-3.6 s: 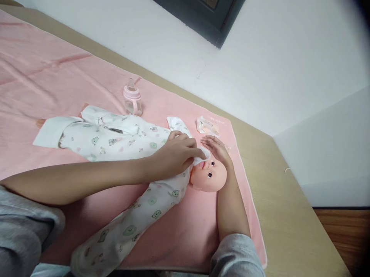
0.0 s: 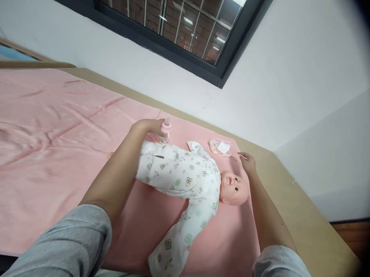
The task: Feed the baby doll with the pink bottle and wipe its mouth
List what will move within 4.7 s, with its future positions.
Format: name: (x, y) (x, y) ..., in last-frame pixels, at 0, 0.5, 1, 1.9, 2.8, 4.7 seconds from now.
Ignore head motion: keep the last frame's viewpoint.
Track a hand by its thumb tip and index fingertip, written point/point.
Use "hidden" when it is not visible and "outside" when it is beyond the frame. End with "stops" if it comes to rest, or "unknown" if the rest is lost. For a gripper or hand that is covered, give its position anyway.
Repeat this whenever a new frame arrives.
pink baby bottle: (165, 132) (166, 131) (165, 130) (190, 127) (223, 146) (244, 162)
clear bottle cap: (243, 157) (240, 166) (240, 167) (247, 164) (240, 146) (253, 157)
left hand: (166, 136)/(170, 127) (166, 136)/(166, 124) (166, 135)/(166, 125) (189, 133)/(195, 112) (221, 153)/(231, 127) unknown
right hand: (240, 156)/(238, 153) (235, 164)/(244, 162) (235, 166)/(247, 164) (239, 161)/(246, 160) (231, 157)/(244, 136) (243, 159)/(254, 160)

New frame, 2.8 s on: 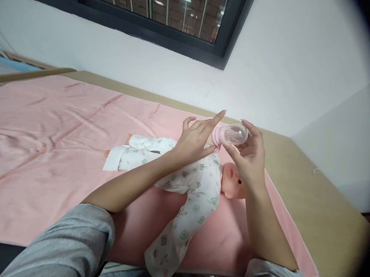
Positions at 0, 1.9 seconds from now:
pink baby bottle: (217, 136) (251, 151)
clear bottle cap: (237, 134) (261, 145)
right hand: (227, 147)/(242, 121) (249, 148)/(263, 148)

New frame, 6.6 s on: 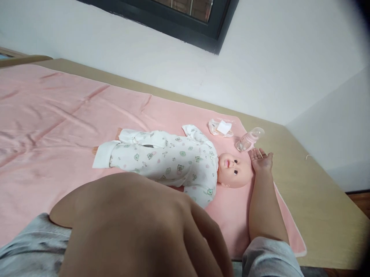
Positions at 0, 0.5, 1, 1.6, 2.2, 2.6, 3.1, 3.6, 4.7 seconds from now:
pink baby bottle: (246, 142) (246, 141) (247, 142) (253, 123) (216, 132) (214, 133) (214, 132) (183, 106) (154, 117)
clear bottle cap: (257, 134) (257, 135) (258, 137) (276, 114) (236, 121) (233, 127) (238, 126) (279, 117) (249, 150)
right hand: (274, 153)/(261, 150) (254, 139)/(261, 135) (247, 141)/(263, 135) (255, 125)/(273, 112) (217, 143)/(233, 117) (214, 145)/(231, 117) (221, 138)/(236, 116) (264, 124)/(278, 114) (242, 149)/(254, 147)

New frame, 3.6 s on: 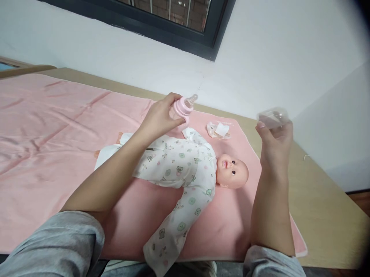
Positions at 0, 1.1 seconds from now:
pink baby bottle: (181, 110) (153, 121)
clear bottle cap: (273, 119) (248, 151)
left hand: (181, 120)/(182, 102) (151, 126)/(154, 114)
right hand: (258, 125)/(271, 116) (240, 150)/(252, 148)

